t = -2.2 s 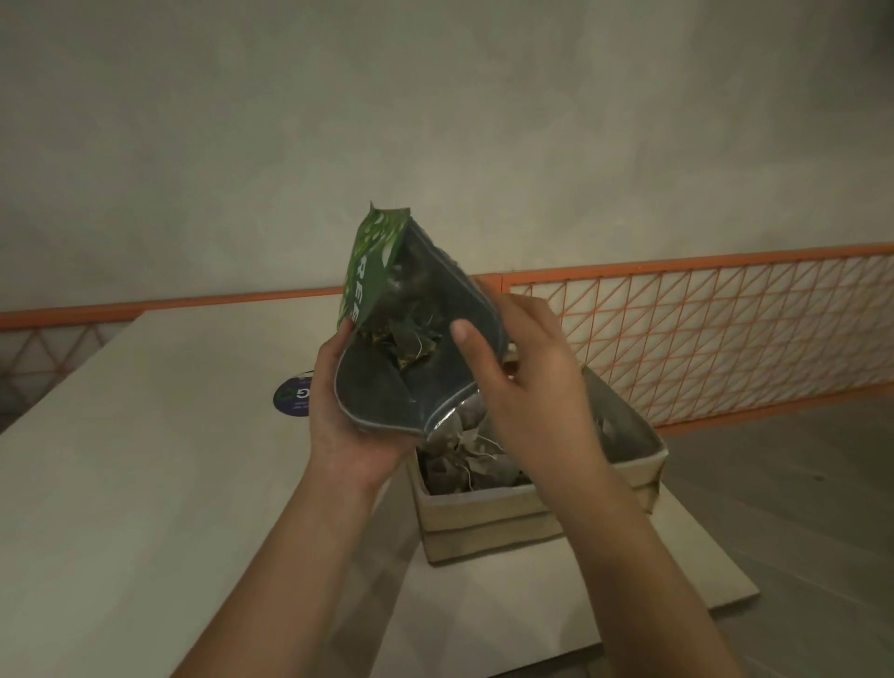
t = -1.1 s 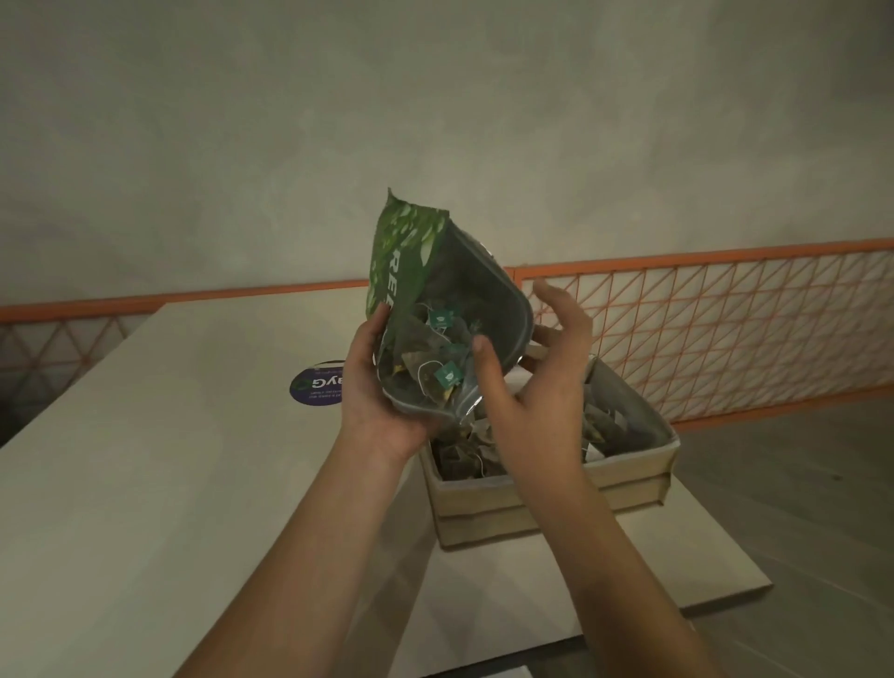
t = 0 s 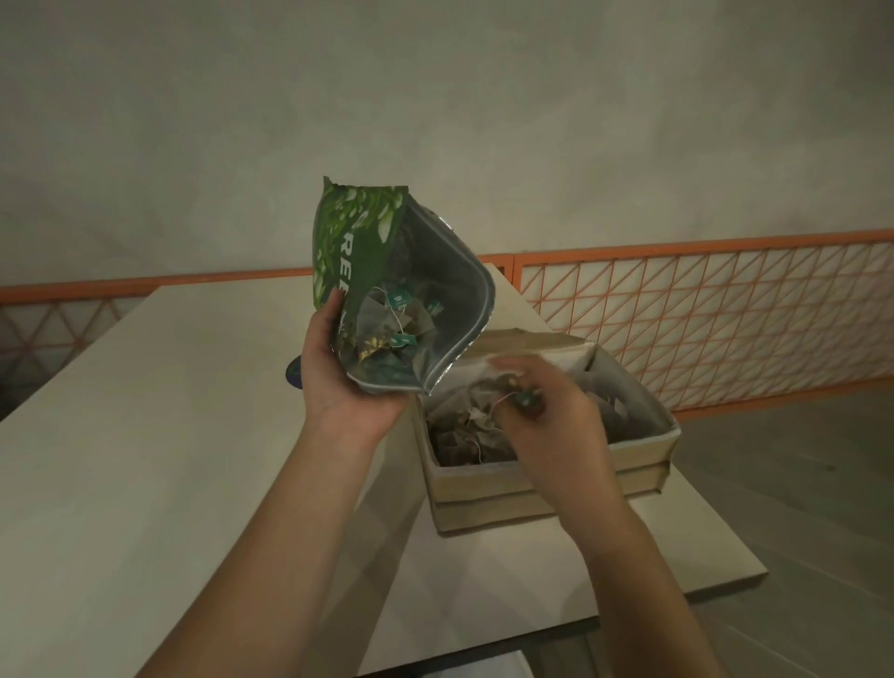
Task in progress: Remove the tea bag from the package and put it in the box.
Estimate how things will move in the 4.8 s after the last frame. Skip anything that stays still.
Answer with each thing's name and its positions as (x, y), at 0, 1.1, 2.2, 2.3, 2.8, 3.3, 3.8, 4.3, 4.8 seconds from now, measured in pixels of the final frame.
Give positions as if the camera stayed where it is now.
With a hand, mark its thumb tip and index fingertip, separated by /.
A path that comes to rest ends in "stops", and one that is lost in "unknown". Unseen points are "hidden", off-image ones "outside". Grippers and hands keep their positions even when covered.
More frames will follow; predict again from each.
green tea pouch: (395, 284) (404, 287) (419, 290) (419, 288) (425, 292) (425, 281) (425, 295) stops
pyramid tea bag: (489, 405) hidden (461, 450) stops
pyramid tea bag: hidden (395, 343) (551, 345) (553, 368) hidden hidden hidden hidden hidden
pyramid tea bag: hidden hidden hidden hidden hidden (437, 341) (523, 310) (584, 367) (534, 408)
left hand: (353, 288)/(397, 274) (356, 299)/(410, 289) (367, 293)/(411, 282) (368, 292)/(414, 279) (373, 294)/(419, 286) (380, 299)/(434, 293) (375, 297)/(427, 288) stops
right hand: (492, 397)/(487, 364) (412, 342)/(407, 332) (566, 307)/(563, 295) (559, 334)/(556, 325) (543, 343)/(527, 328) (437, 347)/(446, 318) (526, 296)/(543, 297) (596, 361)/(592, 353) (560, 355)/(549, 342)

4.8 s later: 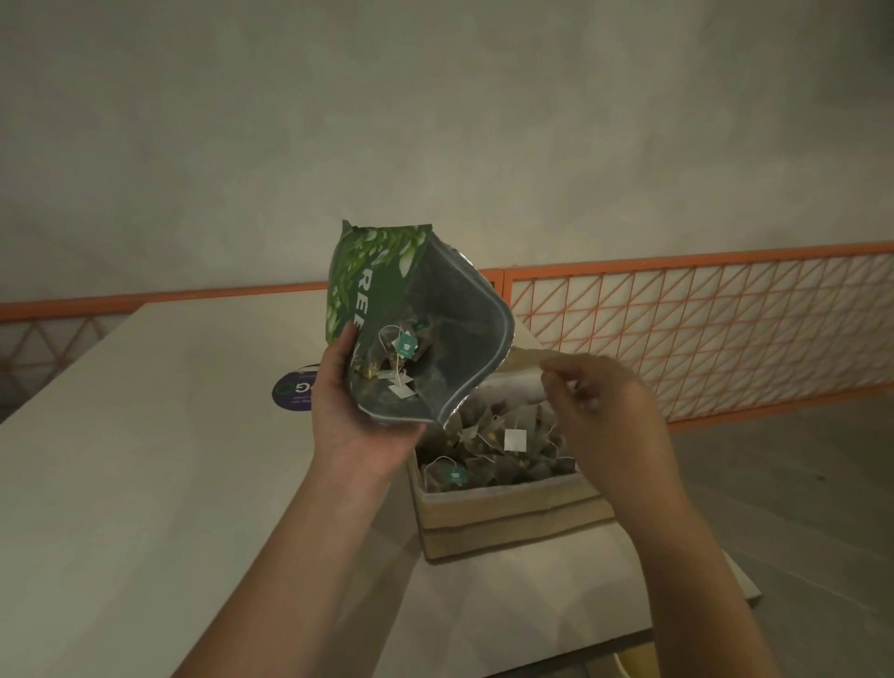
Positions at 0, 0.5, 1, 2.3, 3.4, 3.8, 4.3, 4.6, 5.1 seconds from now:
green tea pouch: (413, 319) (408, 295) (404, 303) (407, 317) (415, 316) (417, 317) (419, 319) (420, 308) (418, 317)
pyramid tea bag: hidden hidden (417, 346) (406, 326) (594, 395) hidden hidden hidden hidden
pyramid tea bag: hidden hidden hidden hidden hidden hidden (414, 361) (416, 360) (521, 383)
right hand: (548, 376)/(537, 363) (391, 356)/(375, 320) (423, 335)/(439, 335) (469, 357)/(483, 382) (567, 369)/(563, 350) (532, 397)/(526, 402) (477, 356)/(474, 351) (449, 363)/(447, 368) (543, 294)/(533, 297)

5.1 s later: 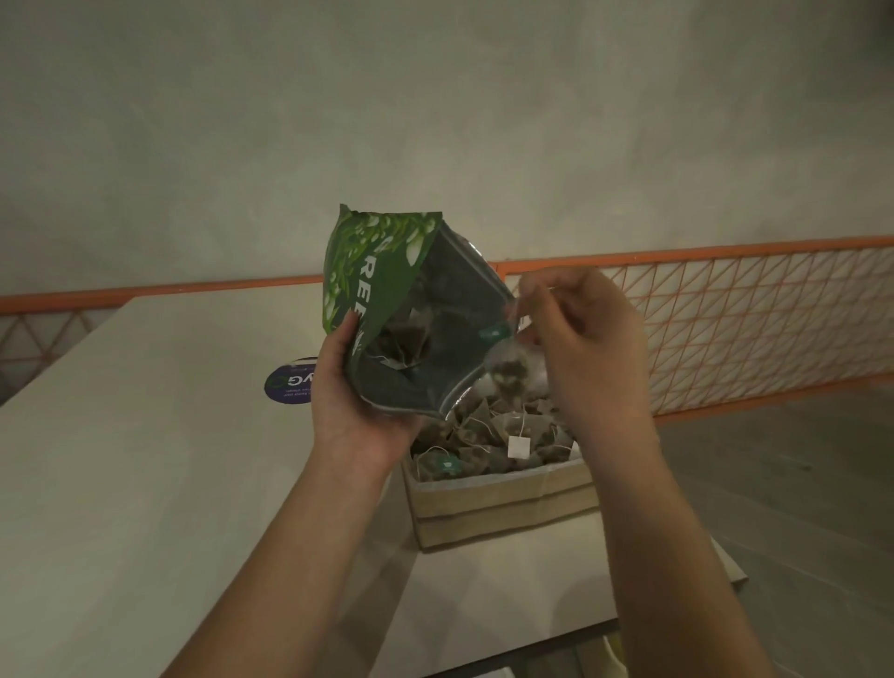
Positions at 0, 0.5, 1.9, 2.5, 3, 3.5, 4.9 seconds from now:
green tea pouch: (411, 308) (406, 311) (416, 289) (404, 302) (403, 306) stops
pyramid tea bag: (513, 372) (501, 412) hidden hidden hidden hidden hidden
pyramid tea bag: hidden hidden (406, 375) (517, 353) (524, 395) (488, 410) hidden
right hand: (535, 284)/(525, 287) (532, 347)/(521, 350) (452, 363)/(460, 340) (510, 355)/(516, 351) (518, 401)/(535, 381) (466, 416)/(467, 432) (579, 248)/(545, 255)

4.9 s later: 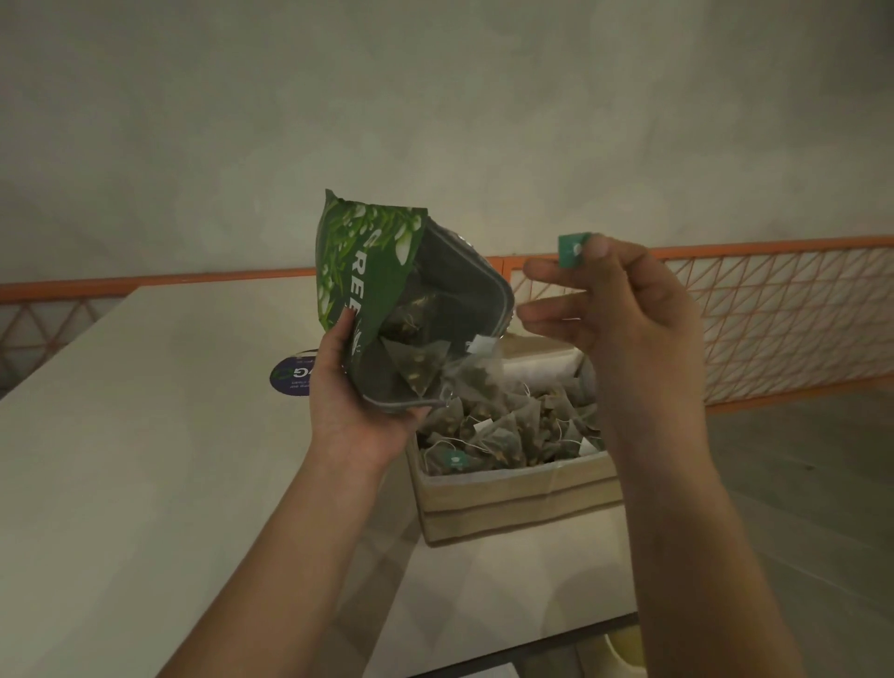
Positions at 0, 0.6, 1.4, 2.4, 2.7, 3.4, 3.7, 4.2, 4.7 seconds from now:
green tea pouch: (408, 299) (413, 299) (408, 302) (412, 304) (411, 303) (406, 293) (415, 277) (437, 292) (435, 288)
pyramid tea bag: (475, 377) (502, 404) hidden hidden hidden hidden hidden hidden hidden
pyramid tea bag: (415, 366) (415, 375) (536, 393) (505, 402) hidden hidden hidden hidden hidden
pyramid tea bag: hidden hidden hidden hidden hidden hidden (408, 345) (417, 355) (427, 356)
left hand: (360, 310)/(411, 297) (367, 309)/(405, 296) (362, 308)/(409, 295) (366, 313)/(412, 297) (364, 312)/(410, 298) (354, 300)/(406, 286) (371, 284)/(426, 278) (386, 295)/(441, 291) (384, 309)/(441, 302)
right hand: (598, 241)/(561, 247) (532, 367)/(516, 340) (599, 291)/(580, 291) (521, 411)/(527, 437) (447, 433)/(444, 400) (483, 371)/(487, 373) (507, 336)/(497, 332) (496, 347)/(540, 314) (435, 368)/(439, 355)

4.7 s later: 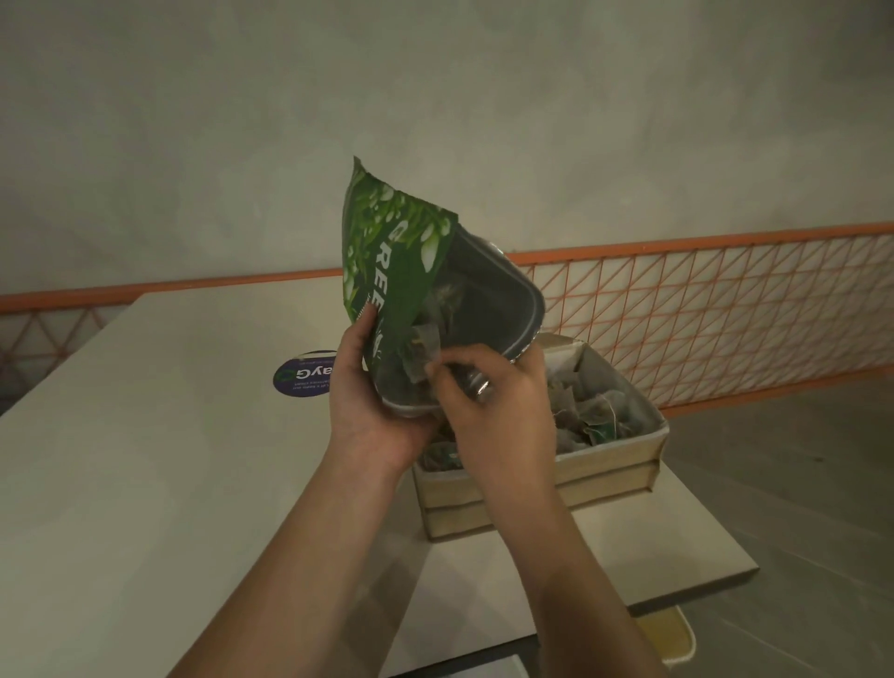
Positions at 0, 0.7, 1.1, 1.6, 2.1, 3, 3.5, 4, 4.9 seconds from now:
green tea pouch: (430, 287) (405, 294) (402, 290) (391, 276) (394, 282) (372, 289) (378, 290) (380, 265) (381, 292)
pyramid tea bag: (423, 354) (508, 413) hidden hidden hidden hidden hidden hidden hidden
pyramid tea bag: hidden hidden hidden hidden (386, 341) (490, 355) hidden hidden hidden
pyramid tea bag: hidden hidden hidden hidden hidden (362, 322) (365, 322) (388, 302) (382, 326)
left hand: (381, 308)/(436, 300) (362, 303)/(410, 291) (354, 299)/(406, 286) (344, 297)/(395, 294) (347, 303)/(398, 301) (322, 299)/(370, 284) (322, 297)/(369, 284) (334, 273)/(394, 266) (336, 303)/(391, 290)
right hand: (432, 365)/(435, 352) (529, 382)/(525, 377) (496, 344)/(488, 330) (377, 333)/(382, 311) (398, 353)/(391, 371) (513, 343)/(501, 327) (463, 367)/(441, 359) (469, 304)/(481, 249) (369, 401)/(379, 386)

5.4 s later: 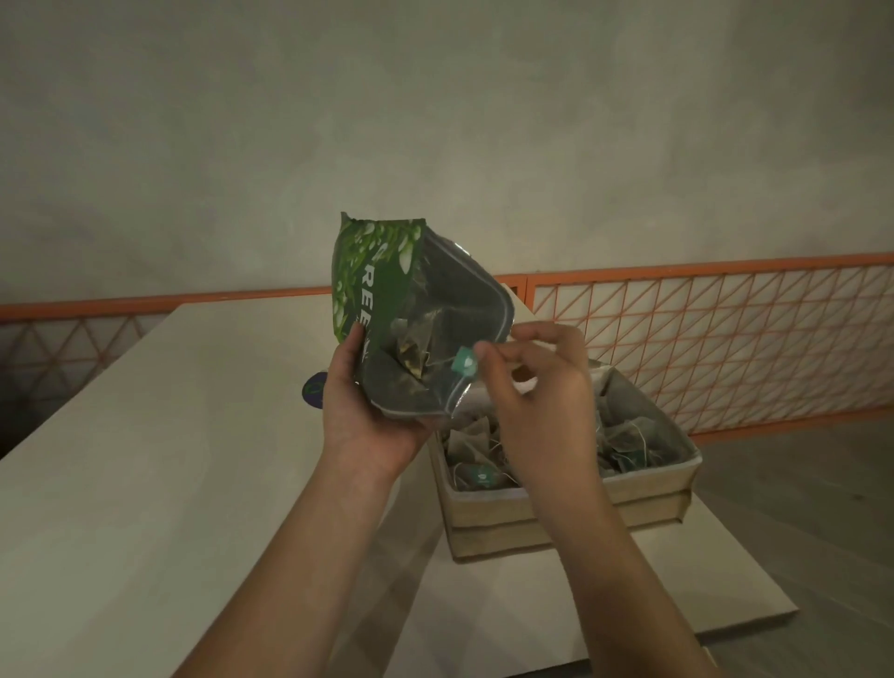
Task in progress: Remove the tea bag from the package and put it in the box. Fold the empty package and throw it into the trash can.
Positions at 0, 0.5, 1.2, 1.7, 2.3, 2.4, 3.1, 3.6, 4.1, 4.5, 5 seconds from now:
green tea pouch: (415, 315) (404, 318) (384, 308) (400, 310) (403, 293) (404, 295) (410, 301) (417, 316) (408, 323) (373, 304) (318, 320)
pyramid tea bag: (415, 350) (507, 380) hidden hidden hidden hidden hidden hidden hidden hidden hidden
pyramid tea bag: hidden (392, 351) (372, 338) (397, 330) (419, 343) (423, 345) (451, 362) (591, 371) hidden hidden hidden
left hand: (373, 318)/(424, 312) (359, 322)/(405, 310) (339, 312)/(390, 299) (352, 310)/(408, 304) (364, 321)/(409, 321) (366, 321)/(409, 318) (368, 314)/(422, 308) (370, 324)/(412, 311) (367, 318)/(409, 309) (304, 360)/(362, 351) (291, 309)/(282, 319)
right hand: (480, 347)/(477, 355) (577, 224)/(545, 233) (487, 308)/(502, 299) (474, 331)/(494, 326) (390, 334)/(399, 321) (382, 339)/(388, 332) (450, 370)/(438, 345) (592, 358)/(596, 348) (511, 449)/(500, 428) (386, 398)/(435, 312) (402, 312)/(396, 301)

